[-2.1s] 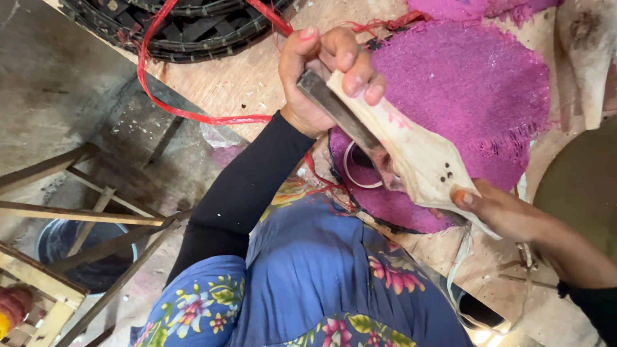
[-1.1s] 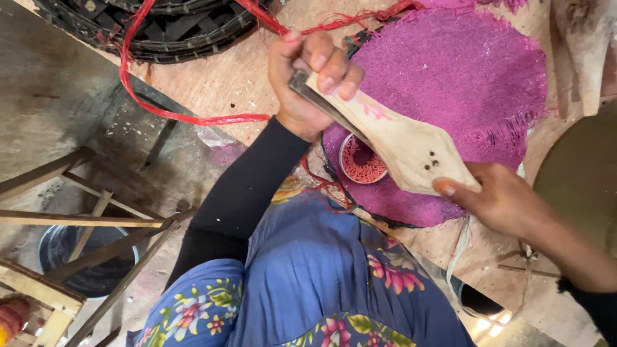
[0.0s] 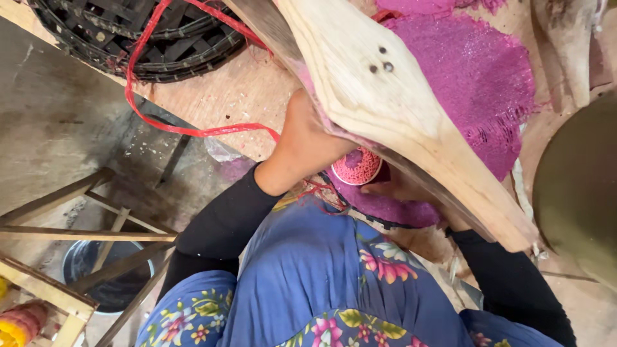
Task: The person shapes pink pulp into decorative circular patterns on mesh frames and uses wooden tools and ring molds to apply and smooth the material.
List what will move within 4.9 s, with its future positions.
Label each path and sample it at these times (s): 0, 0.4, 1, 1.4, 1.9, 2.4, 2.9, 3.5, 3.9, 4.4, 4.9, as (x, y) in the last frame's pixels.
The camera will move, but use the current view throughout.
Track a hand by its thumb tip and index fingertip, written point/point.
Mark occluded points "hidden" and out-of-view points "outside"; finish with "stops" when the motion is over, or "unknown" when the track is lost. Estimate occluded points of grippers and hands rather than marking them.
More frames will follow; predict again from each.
light wooden press plunger: (371, 82) (360, 72) (368, 70) (399, 113) (567, 229) (598, 218) (490, 142) (391, 121) (392, 124) (378, 111) (378, 128)
press barrel with dark wooden handles: (333, 123) (337, 120) (349, 124) (351, 116) (501, 185) (543, 179) (442, 126) (358, 127) (362, 133) (313, 85) (332, 118)
white ring mold: (357, 161) (356, 161) (388, 166) (360, 133) stops
round tray with purple mesh cloth: (439, 116) (439, 116) (439, 116) (439, 116) (421, 124) (412, 128) (425, 92) stops
left hand: (374, 137)/(366, 95) (371, 130)/(368, 95) (378, 131)/(374, 100) (386, 147)/(383, 108) (328, 109)/(311, 89) (313, 92)/(305, 83) outside outside/(290, 39) (278, 19)/(293, 52) (255, 6)/(266, 43) (260, 35)/(278, 65)
right hand: (362, 191)/(366, 129) (358, 188)/(367, 126) (385, 197)/(403, 144) (428, 213)/(445, 157) (481, 232)/(470, 194) (510, 232)/(493, 205) (467, 205)/(458, 195) (429, 140)/(427, 173) (428, 143)/(443, 178) (410, 134)/(430, 144) (418, 154)/(445, 180)

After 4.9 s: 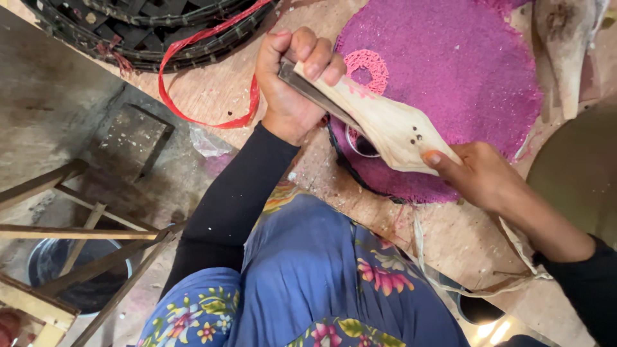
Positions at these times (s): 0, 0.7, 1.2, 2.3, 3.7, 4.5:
light wooden press plunger: (395, 130) (382, 99) (369, 105) outside (571, 56) (448, 70)
press barrel with dark wooden handles: (347, 118) (489, 130) (270, 71) (485, 266) (497, 192) (413, 186)
white ring mold: (368, 134) (368, 134) (412, 146) hidden (419, 178) (419, 178)
left hand: (281, 28)/(298, 61) (409, 125)/(413, 85) (415, 116)/(416, 90) (486, 211)/(501, 203) (477, 143)/(508, 83) (388, 158)/(409, 101)
right hand: (430, 158)/(454, 184) (410, 143)/(420, 108) (402, 175)/(425, 129) outside outside outside

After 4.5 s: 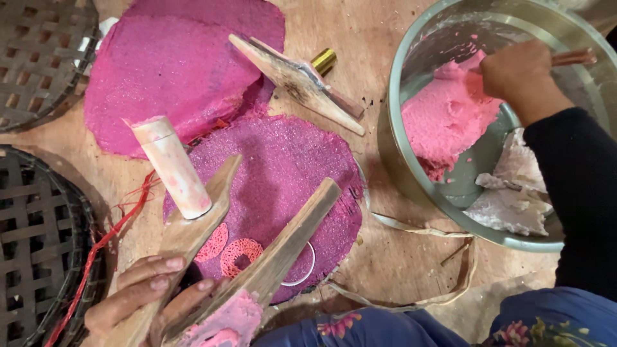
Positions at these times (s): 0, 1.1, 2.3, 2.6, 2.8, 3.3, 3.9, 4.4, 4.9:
light wooden press plunger: (191, 227) (223, 166) (188, 165) (208, 169) (185, 161) (311, 297) (409, 230) (342, 315) (210, 344)
press barrel with dark wooden handles: (241, 304) (289, 224) (261, 211) (281, 219) (248, 210) (193, 236) (271, 261) (319, 297) (259, 307)
white ring mold: (294, 263) (294, 263) (294, 263) (294, 263) (294, 263) (294, 263) (294, 263) (294, 263) (285, 254)
wooden spatula stick: (530, 63) (460, 218) (408, 256) (356, 237) (431, 205) (450, 231) stops
left hand: (214, 300)/(167, 278) (273, 191)/(260, 195) (254, 169)/(222, 177) (260, 171)/(226, 179) (237, 175)/(197, 166) (272, 210)/(255, 184) (302, 273)/(283, 242) (316, 290)/(311, 272) (294, 303)/(277, 285)
right hand: (491, 77)/(495, 74) (497, 225)/(487, 205) (439, 276)/(437, 258) (382, 254)/(383, 247) (454, 234)/(449, 231) (357, 254)/(274, 298) (388, 287)/(426, 189) outside/(326, 298) (304, 289)/(281, 256)

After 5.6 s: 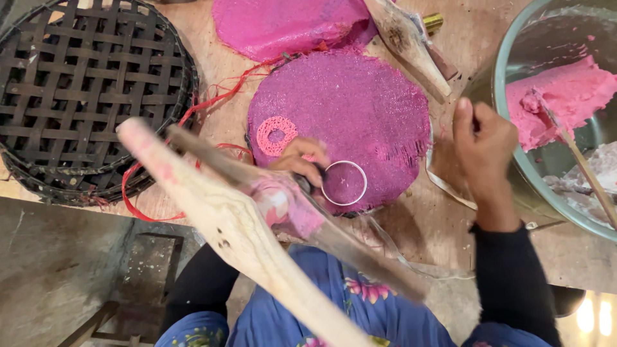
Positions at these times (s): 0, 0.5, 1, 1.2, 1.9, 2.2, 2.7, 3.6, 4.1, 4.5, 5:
light wooden press plunger: (236, 227) (272, 182) (469, 172) (492, 124) (475, 184) (445, 206) (389, 155) (336, 182) (305, 179) (358, 161) (299, 152)
press barrel with dark wooden handles: (294, 212) (385, 216) (390, 157) (441, 99) (421, 165) (400, 195) (325, 191) (308, 198) (250, 183) (333, 184) (242, 174)
round tray with purple mesh cloth: (339, 132) (339, 132) (339, 132) (336, 132) (334, 144) stops
left hand: (323, 202)/(319, 183) (324, 192)/(322, 160) (302, 163)/(279, 135) (263, 185)/(237, 169) (248, 144)/(238, 132) (266, 102)/(233, 73) (158, 136)/(232, 99) (198, 147)/(223, 145) (172, 145)/(195, 140) (177, 149)/(218, 109) (306, 181)/(287, 151)
right hand: (454, 110)/(451, 135) (529, 133)/(563, 101) (435, 204)/(400, 159) (451, 163)/(433, 117) (434, 229)/(420, 183) (434, 264)/(434, 228) (424, 176)/(414, 194) (385, 199)/(396, 205) (340, 201)/(353, 190) (382, 185)/(397, 191) (349, 209)/(338, 184)

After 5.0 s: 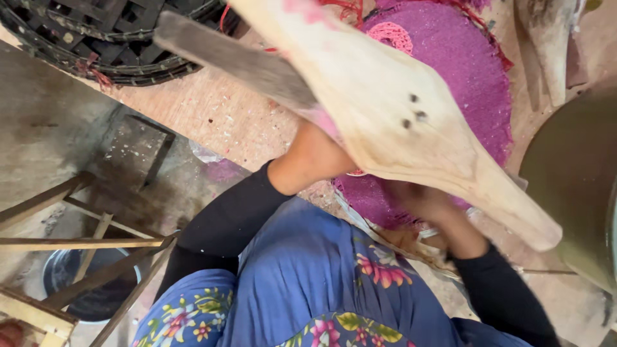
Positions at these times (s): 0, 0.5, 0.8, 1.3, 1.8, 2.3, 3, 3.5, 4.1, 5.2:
light wooden press plunger: (395, 111) (356, 84) (353, 83) (346, 80) (455, 134) (572, 191) (491, 130) (408, 112) (411, 112) (412, 79)
press barrel with dark wooden handles: (313, 106) (294, 98) (294, 102) (295, 99) (398, 138) (509, 157) (435, 122) (370, 121) (373, 120) (345, 61)
white ring mold: (357, 169) (359, 155) (360, 153) (398, 164) (357, 128) stops
round tray with purple mesh cloth: (419, 114) (419, 114) (419, 114) (419, 114) (419, 114) (411, 117) (419, 80) stops
left hand: (385, 147)/(381, 103) (368, 137)/(351, 88) (366, 133)/(349, 86) (363, 133)/(341, 85) (411, 176)/(415, 132) (330, 130)/(307, 116) outside outside/(312, 22) (289, 6)/(309, 35) (408, 110)/(412, 65)
right hand: (390, 187)/(391, 156) (367, 186)/(347, 167) (373, 174)/(375, 141) (386, 190)/(420, 133) (483, 217)/(448, 169) (485, 226)/(469, 186) (475, 206)/(455, 170) (440, 151)/(433, 169) (436, 142)/(461, 166) (487, 123)/(436, 137)

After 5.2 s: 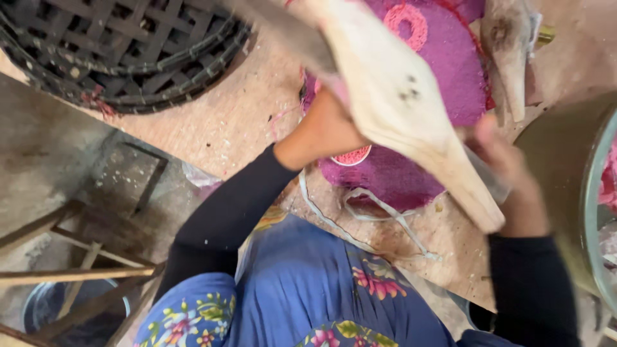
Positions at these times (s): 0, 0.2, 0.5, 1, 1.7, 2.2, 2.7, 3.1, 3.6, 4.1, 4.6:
light wooden press plunger: (395, 96) (323, 91) (318, 99) (315, 91) (342, 85) (529, 76) (573, 116) (503, 201) (437, 141) (523, 162) (616, 216)
press barrel with dark wooden handles: (333, 82) (257, 90) (255, 100) (259, 94) (294, 87) (474, 99) (503, 122) (449, 199) (251, 11) (402, 229) (376, 198)
white ring mold: (349, 147) (349, 147) (351, 146) (355, 143) (430, 165) stops
round tray with purple mesh cloth: (400, 101) (400, 101) (400, 101) (400, 101) (400, 101) (400, 98) (386, 99) (407, 125) (510, 168) stops
left hand: (394, 125)/(395, 84) (348, 127)/(342, 91) (341, 136)/(331, 96) (340, 128)/(332, 95) (361, 122)/(357, 88) (329, 100)/(306, 71) (295, 63)/(285, 57) (346, 39)/(353, 30) (440, 174)/(464, 149) (398, 192)/(408, 165) (382, 228)/(405, 195)
right hand: (467, 135)/(422, 149) (369, 153)/(370, 137) (366, 167)/(376, 147) (349, 169)/(364, 124) (439, 159)/(457, 122) (456, 145)/(465, 135) (462, 161)/(470, 154) (416, 234)/(422, 229) (507, 174)/(502, 138) (480, 141)/(531, 119) outside

